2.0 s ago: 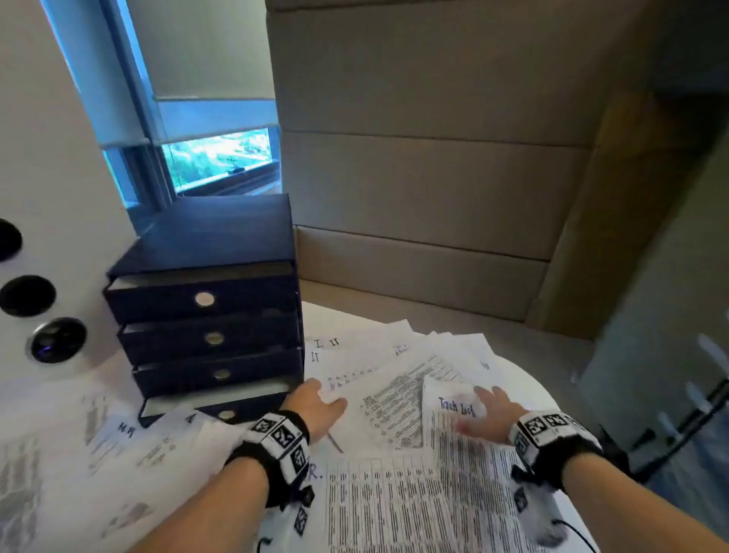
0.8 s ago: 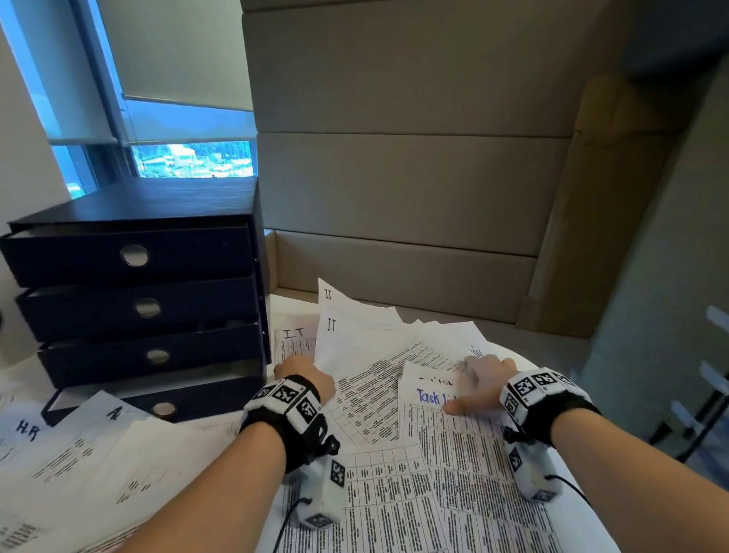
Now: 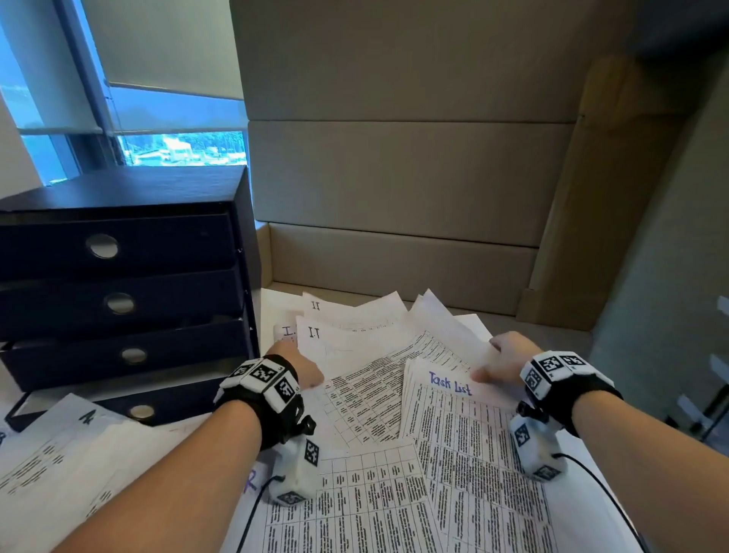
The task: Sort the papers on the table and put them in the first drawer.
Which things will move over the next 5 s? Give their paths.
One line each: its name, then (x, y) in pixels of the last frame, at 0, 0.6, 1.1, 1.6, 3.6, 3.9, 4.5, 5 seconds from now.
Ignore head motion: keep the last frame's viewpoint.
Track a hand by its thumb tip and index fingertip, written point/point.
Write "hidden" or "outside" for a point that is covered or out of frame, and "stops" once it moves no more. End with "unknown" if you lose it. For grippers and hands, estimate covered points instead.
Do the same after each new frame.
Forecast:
stack of printed papers: (382, 367) (380, 345) (382, 314) (373, 269) (91, 377) (134, 432) (183, 451) (185, 469)
left hand: (314, 373)/(305, 361) (313, 375)/(310, 346) (315, 354)/(309, 341) (308, 333)/(298, 308) (12, 427)/(4, 397) (18, 441)/(52, 430) (29, 452)/outside (57, 453)/(78, 424)
right hand: (469, 377)/(486, 366) (481, 376)/(485, 350) (499, 324)/(494, 311) (457, 237)/(456, 237) (267, 225)/(282, 262) (244, 343)/(223, 358) (377, 403)/(376, 404) (295, 454)/(317, 431)

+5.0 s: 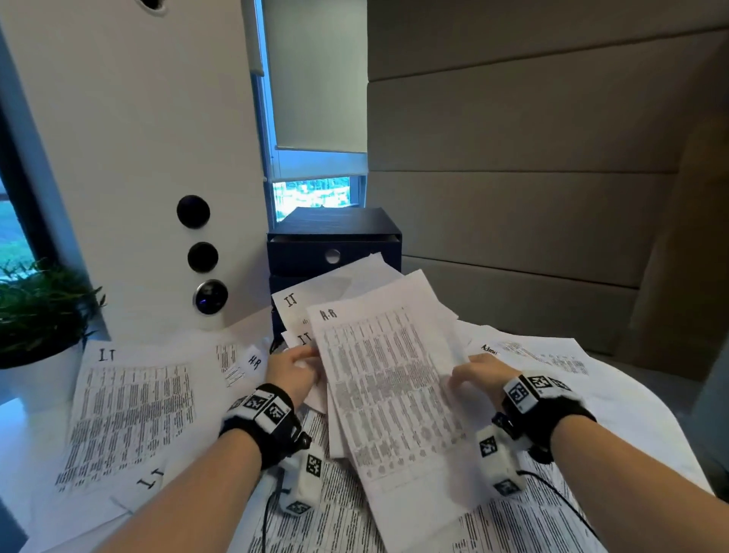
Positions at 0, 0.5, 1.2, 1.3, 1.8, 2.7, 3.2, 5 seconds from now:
stack of printed papers: (382, 388) (381, 334) (399, 379) (395, 378) (374, 364) (311, 306) (327, 322) (416, 298)
left hand: (314, 367)/(327, 351) (312, 385)/(318, 348) (337, 383)/(321, 349) (333, 363)/(325, 360) (338, 363)/(325, 336) (269, 327)/(234, 333) (240, 338)/(227, 324) (353, 247)/(370, 260)
right hand: (449, 389)/(456, 385) (428, 306)/(420, 296) (462, 368)/(463, 375) (460, 379)/(467, 382) (458, 377)/(478, 362) (490, 384)/(483, 395) (482, 228)/(468, 225) (460, 288)/(476, 282)

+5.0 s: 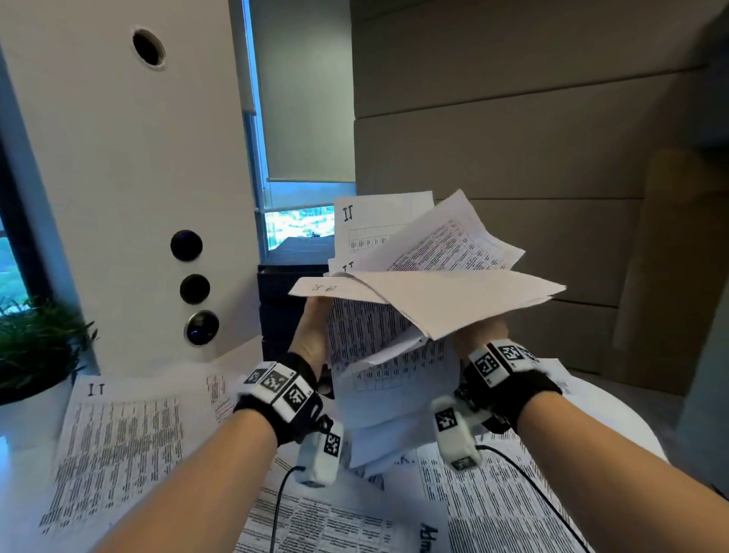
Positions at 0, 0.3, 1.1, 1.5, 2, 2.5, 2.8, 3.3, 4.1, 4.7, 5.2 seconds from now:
stack of printed papers: (399, 325) (394, 312) (403, 308) (401, 333) (411, 318) (408, 346) (412, 357) (419, 338) (443, 414) (462, 432) (481, 432)
left hand: (337, 280)/(354, 291) (344, 291)/(348, 295) (361, 309)/(337, 284) (372, 346)/(331, 307) (373, 304)/(358, 289) (383, 313)/(330, 269) (372, 319)/(339, 273) (367, 333)/(357, 320) (391, 371)/(389, 369) (421, 400)/(412, 393) (441, 403)/(436, 398)
right hand: (441, 314)/(456, 308) (447, 309)/(457, 309) (454, 321)/(457, 302) (439, 328)/(455, 307) (440, 311)/(442, 302) (445, 304)/(480, 238) (472, 283)/(463, 251) (458, 325)/(462, 312) (498, 393)/(494, 384) (536, 435)/(543, 399) (538, 406)/(546, 398)

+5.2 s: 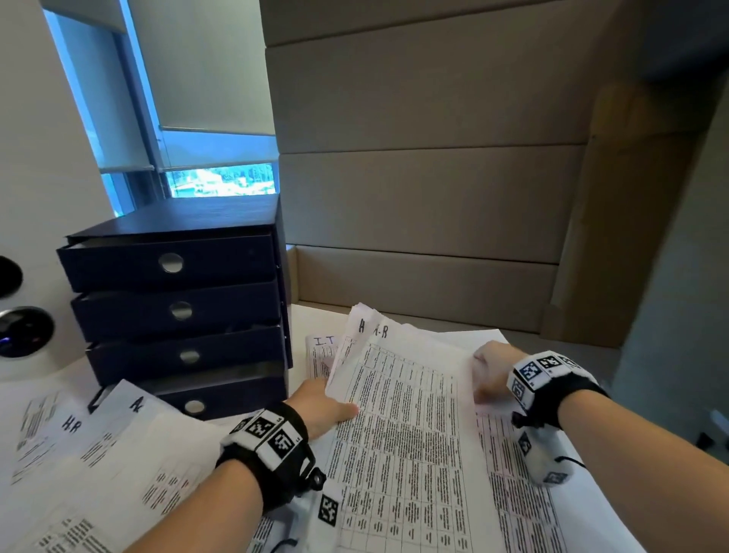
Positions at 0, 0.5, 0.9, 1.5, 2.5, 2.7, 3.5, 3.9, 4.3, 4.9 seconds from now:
stack of printed papers: (404, 439) (310, 384) (264, 357) (198, 317) (214, 409) (208, 416) (214, 423) (203, 418) (181, 421) (150, 337)
printed sheets headed Task List in blue: (518, 468) (492, 396) (426, 301) (343, 300) hidden hidden hidden hidden hidden hidden
left hand: (354, 408)/(350, 399) (256, 351)/(247, 342) (201, 337)/(198, 342) (93, 246)/(114, 249) (140, 371)/(133, 364) (145, 376)/(141, 370) (150, 383)/(148, 364) (128, 378)/(82, 332) (94, 366)/(99, 352) (1, 293)/(20, 298)
right hand: (473, 397)/(483, 385) (474, 269)/(461, 270) (464, 152)/(438, 150) outside (361, 471)/(388, 432) (368, 412)/(379, 412) (328, 296)/(322, 298) (319, 268)/(322, 250) (266, 381)/(289, 364) (282, 302)/(286, 301)

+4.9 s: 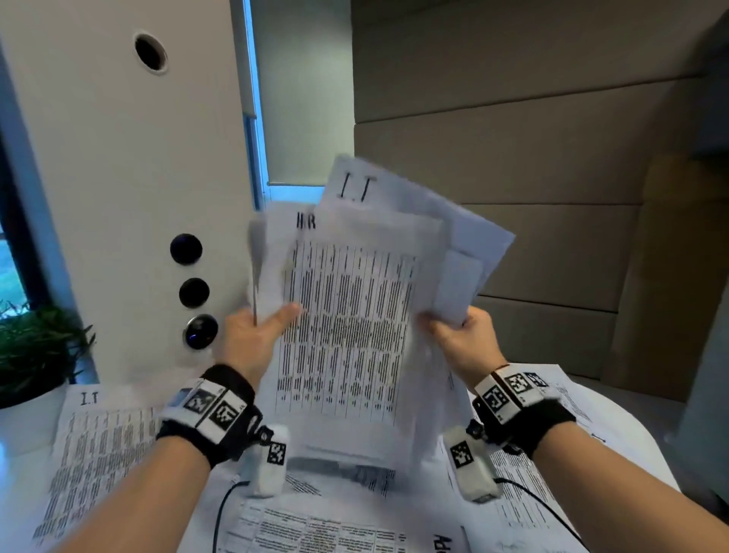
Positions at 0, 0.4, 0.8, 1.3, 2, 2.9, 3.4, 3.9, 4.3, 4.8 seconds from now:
stack of printed papers: (353, 331) (357, 357) (355, 350) (353, 326) (364, 358) (376, 365) (385, 365) (393, 377) (379, 330) (356, 331)
left hand: (297, 300)/(293, 304) (301, 314)/(297, 307) (302, 309)/(303, 296) (299, 278)/(278, 265) (335, 323)/(309, 305) (346, 315)/(301, 279) (348, 332)/(338, 317) (351, 333)/(341, 324) (336, 309)/(321, 306) (305, 315)/(297, 325)
right hand: (421, 318)/(426, 317) (416, 328)/(420, 322) (413, 321)/(420, 310) (415, 302)/(424, 285) (408, 307)/(431, 281) (430, 285)/(435, 210) (434, 259)/(432, 254) (460, 260)/(451, 270) (446, 312)/(444, 302) (435, 342)/(468, 318)

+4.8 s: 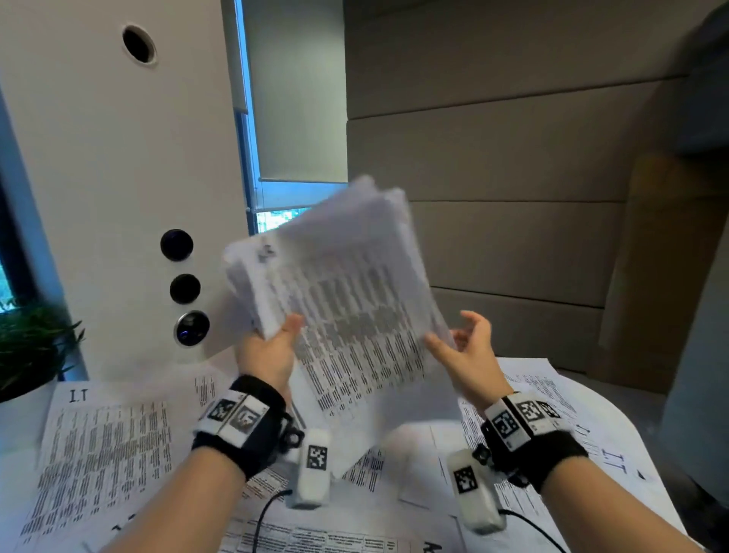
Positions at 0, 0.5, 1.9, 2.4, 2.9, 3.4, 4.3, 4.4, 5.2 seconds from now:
stack of printed papers: (347, 325) (378, 335) (359, 397) (338, 296) (344, 359) (307, 258) (319, 205) (314, 210) (323, 225)
left hand: (297, 309)/(289, 319) (258, 321)/(238, 307) (275, 347)/(282, 337) (296, 303)/(281, 286) (297, 400)/(302, 377) (238, 253)/(239, 246) (249, 186)/(257, 185) (243, 190)/(253, 192) (256, 228)/(266, 220)
right hand: (425, 336)/(458, 313) (462, 335)/(461, 320) (376, 359)/(367, 326) (394, 311)/(396, 310) (411, 425)/(398, 403) (383, 267)/(378, 274) (396, 191)/(379, 186) (389, 197)/(374, 192) (390, 210)/(380, 210)

